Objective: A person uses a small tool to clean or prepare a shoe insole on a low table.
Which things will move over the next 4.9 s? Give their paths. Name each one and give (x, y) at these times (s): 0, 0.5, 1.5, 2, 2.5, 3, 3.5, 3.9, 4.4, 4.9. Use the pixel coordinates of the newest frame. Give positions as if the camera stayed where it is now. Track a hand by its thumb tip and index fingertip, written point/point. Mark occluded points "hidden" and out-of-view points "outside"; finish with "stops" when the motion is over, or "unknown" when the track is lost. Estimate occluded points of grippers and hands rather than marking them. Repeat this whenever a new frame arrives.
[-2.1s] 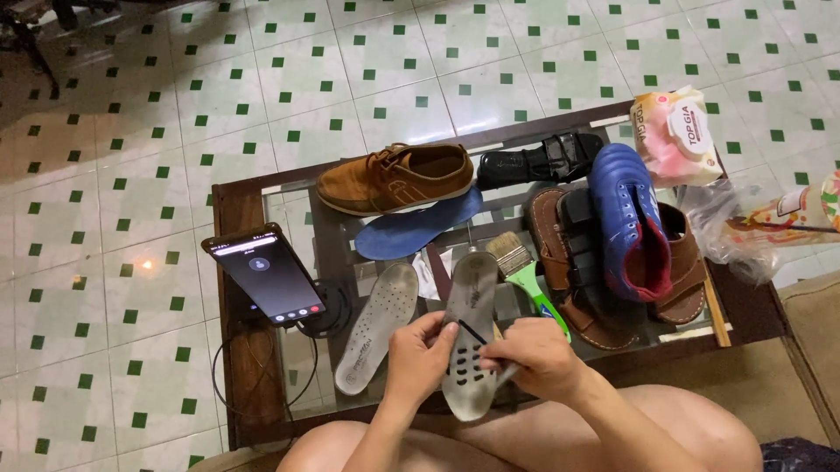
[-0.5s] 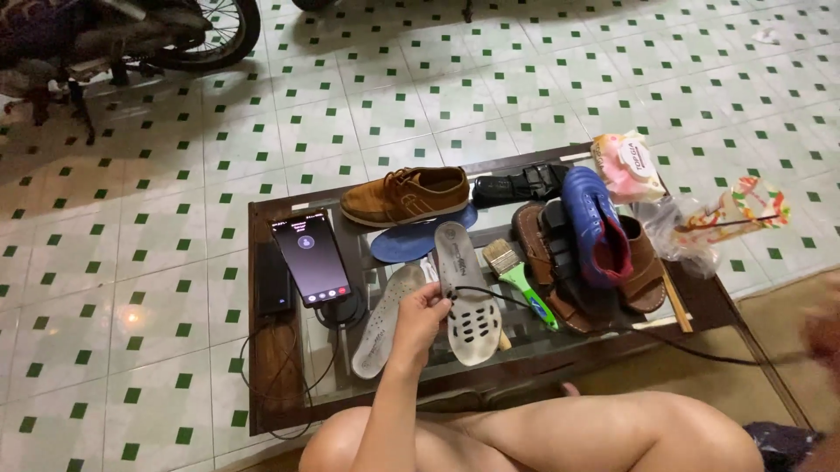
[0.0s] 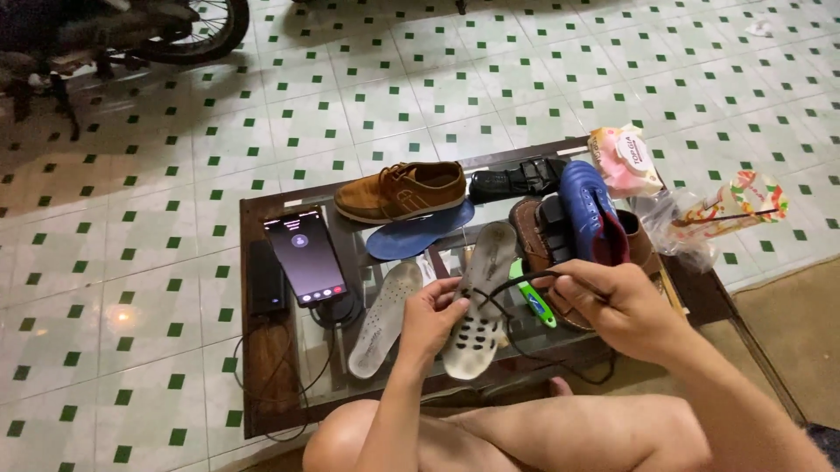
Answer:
grey insole with black lacing: (480, 300) (485, 290) (483, 278) (525, 307) (487, 302) (479, 294) stops
black shoelace: (525, 328) (612, 277) (534, 280) (537, 295) (540, 303) (527, 304) (533, 303) (523, 303) stops
left hand: (464, 308)/(464, 283) (452, 294)/(455, 292) (466, 291)/(469, 291) (480, 327)/(493, 289) (485, 308)/(482, 293) (463, 290)/(475, 294) (491, 308)/(491, 301) (488, 310)/(485, 307) stops
right hand: (564, 287)/(545, 291) (612, 270)/(597, 285) (528, 295)/(525, 306) (545, 311)/(548, 322) (559, 261)/(545, 255) (542, 283)/(528, 279) (534, 297)/(528, 303) (529, 290)/(518, 296) (527, 289)/(518, 293) (525, 291)/(511, 292)

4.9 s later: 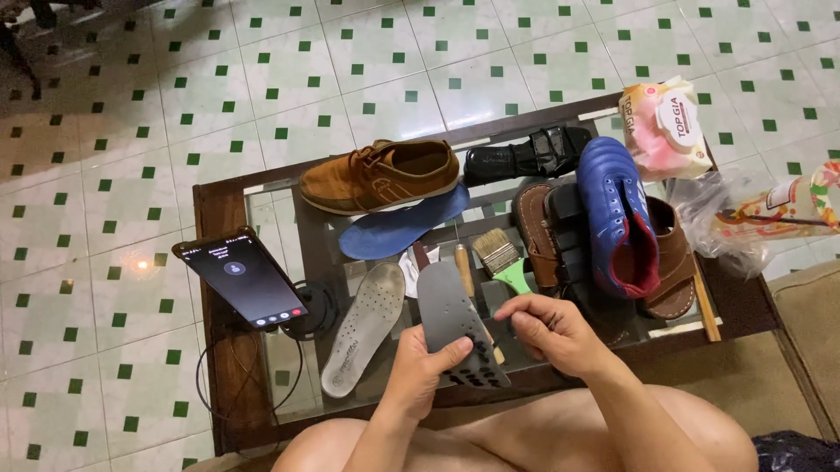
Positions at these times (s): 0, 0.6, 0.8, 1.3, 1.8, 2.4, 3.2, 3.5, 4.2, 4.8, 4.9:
grey insole with black lacing: (454, 325) (396, 311) (385, 309) (387, 309) (394, 309) (406, 308) (424, 317) (431, 321) stops
black shoelace: (512, 333) (505, 332) (502, 330) (501, 332) (501, 332) (501, 332) (486, 343) (485, 344) (477, 344) stops
small metal clipper tool: hidden hidden hidden hidden (485, 272) (486, 270) (479, 317) (477, 323) stops
left hand: (467, 347)/(469, 334) (403, 327)/(405, 307) (385, 321)/(389, 309) (388, 320)/(392, 307) (396, 319)/(399, 307) (409, 324)/(415, 314) (427, 331)/(433, 322) (434, 333)/(440, 326) (441, 333)/(447, 329) (443, 334)/(443, 335) (444, 335)/(444, 335)
right hand: (517, 320)/(501, 320) (519, 272)/(513, 274) (508, 282)/(524, 260) (528, 301)/(526, 288) (512, 283)/(500, 256) (513, 280)/(500, 264) (515, 321)/(491, 307) (502, 325)/(488, 313) (499, 330)/(486, 315) (499, 330)/(492, 319) (498, 330)/(492, 319)

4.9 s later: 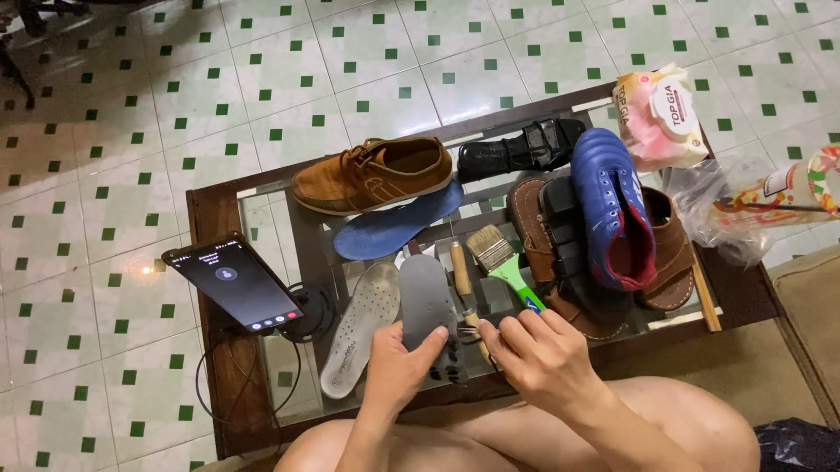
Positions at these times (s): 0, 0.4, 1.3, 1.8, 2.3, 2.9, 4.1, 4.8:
grey insole with black lacing: (428, 320) (429, 319) (392, 321) (412, 333) (417, 328) (432, 360) (440, 357) (447, 355)
black shoelace: (472, 338) (472, 338) (454, 340) (438, 321) (440, 322) (454, 360) (457, 348) (456, 368)
small metal clipper tool: (470, 330) (472, 332) (457, 327) (461, 328) (469, 330) (474, 349) (474, 361) (477, 368)
left hand: (440, 335)/(440, 336) (438, 335)/(437, 335) (392, 325)/(395, 321) (407, 332)/(416, 325) (415, 335)/(424, 326) (438, 317)/(453, 328) (450, 323)/(454, 348) (453, 336)/(449, 351)
right hand: (492, 331)/(485, 320) (492, 331)/(486, 320) (476, 335)/(472, 326) (486, 335)/(474, 318) (492, 333)/(482, 320) (496, 355)/(491, 355) (493, 367)/(491, 371) (496, 371)/(497, 376)

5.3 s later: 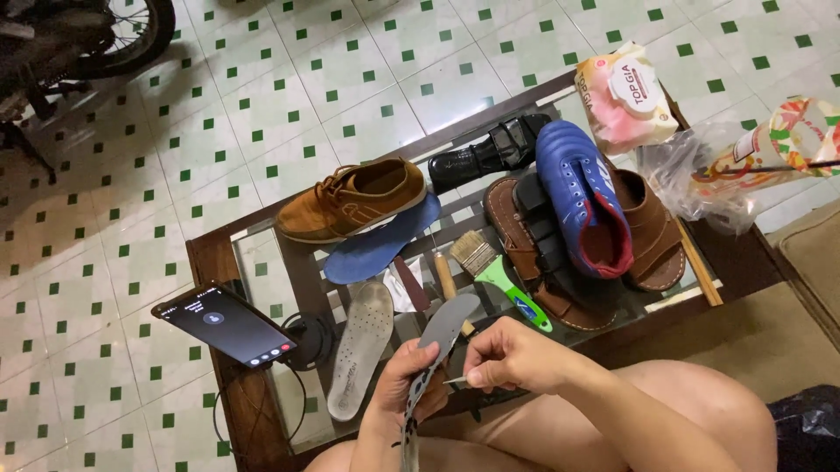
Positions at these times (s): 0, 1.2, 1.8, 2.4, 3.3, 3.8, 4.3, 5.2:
grey insole with black lacing: (428, 370) (431, 367) (432, 377) (428, 357) (435, 358) (442, 365) (426, 347) (451, 338)
black shoelace: (449, 383) (451, 382) (469, 331) (465, 370) (441, 317) (440, 312) (441, 323) (449, 308)
small metal clipper tool: (455, 380) (457, 380) (465, 374) (461, 346) (455, 348) (465, 336) (465, 348) (499, 336)
left hand: (433, 347)/(431, 360) (434, 354)/(430, 360) (443, 367)/(437, 369) (428, 344)/(434, 352) (441, 356)/(443, 351) (441, 354)/(444, 346) (443, 365)/(444, 353) (401, 334)/(433, 325)
right hand: (474, 383)/(475, 386) (476, 383)/(476, 384) (479, 377)/(477, 379) (477, 350)/(474, 340) (475, 344)/(472, 343) (485, 341)/(480, 330) (481, 357)/(476, 354) (476, 345)/(480, 354)

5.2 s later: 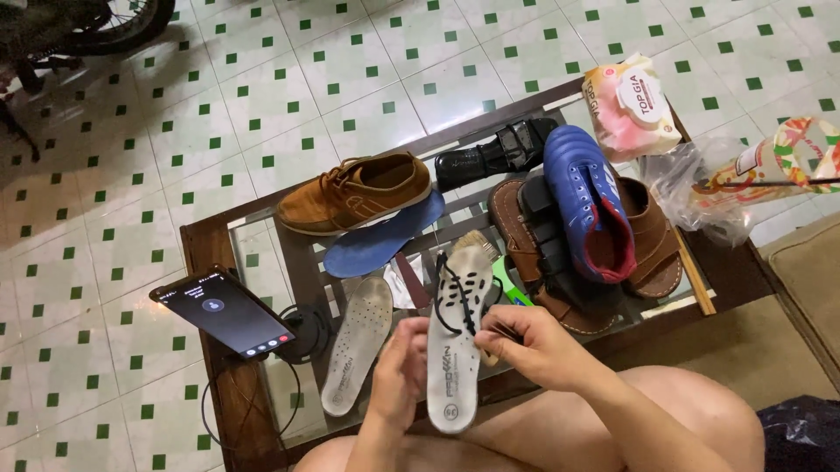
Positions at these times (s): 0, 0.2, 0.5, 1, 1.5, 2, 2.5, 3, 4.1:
grey insole with black lacing: (457, 334) (455, 341) (444, 340) (434, 339) (434, 338) (438, 337) (443, 344) stops
black shoelace: (454, 304) (454, 309) (441, 306) (429, 307) (431, 307) (435, 304) stops
small metal clipper tool: (505, 333) (502, 340) (484, 329) (478, 335) (474, 341) (473, 341) (475, 344) stops
left hand: (407, 328)/(436, 321) (453, 356)/(465, 332) (456, 352)/(470, 344) (447, 352)/(461, 341) (452, 360)/(462, 346) (451, 357)/(458, 344) (452, 355)/(466, 344) (460, 359)/(471, 352) (452, 356)/(464, 347)
right hand: (482, 342)/(486, 351) (483, 352)/(493, 358) (495, 335)/(489, 328) (504, 347)/(485, 326) (493, 350)/(482, 337) (498, 350)/(486, 343) (505, 348)/(489, 337) (503, 350)/(493, 341) (509, 356)/(487, 345)

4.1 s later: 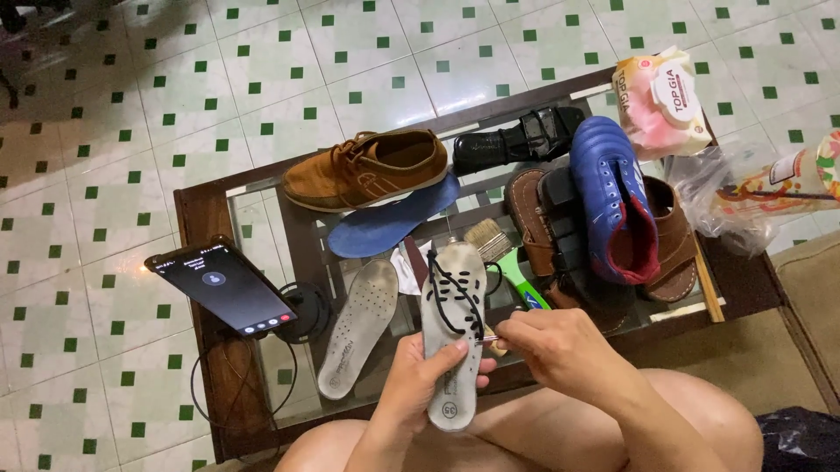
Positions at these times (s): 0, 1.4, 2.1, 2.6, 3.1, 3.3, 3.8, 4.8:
grey insole with black lacing: (454, 336) (453, 333) (460, 307) (486, 342) (419, 325) (402, 313) (429, 320) (431, 319)
black shoelace: (453, 296) (452, 290) (459, 286) (481, 298) (554, 267) (476, 318) (459, 290) (459, 293)
small metal clipper tool: (487, 341) (489, 337) (528, 306) (520, 280) (499, 301) (491, 309) (470, 329) (471, 324)
left hand: (463, 347)/(474, 339) (461, 348)/(474, 339) (466, 357)/(476, 352) (465, 385)/(468, 394) (418, 348)/(429, 348) (415, 330)/(424, 325) (439, 332)/(449, 326) (447, 335)/(455, 328)
right hand: (523, 350)/(503, 338) (515, 344)/(509, 341) (528, 326)/(527, 318) (518, 296)/(503, 293) (613, 271)/(600, 275) (592, 284)/(606, 266) (484, 342)/(478, 327) (485, 334)/(487, 332)

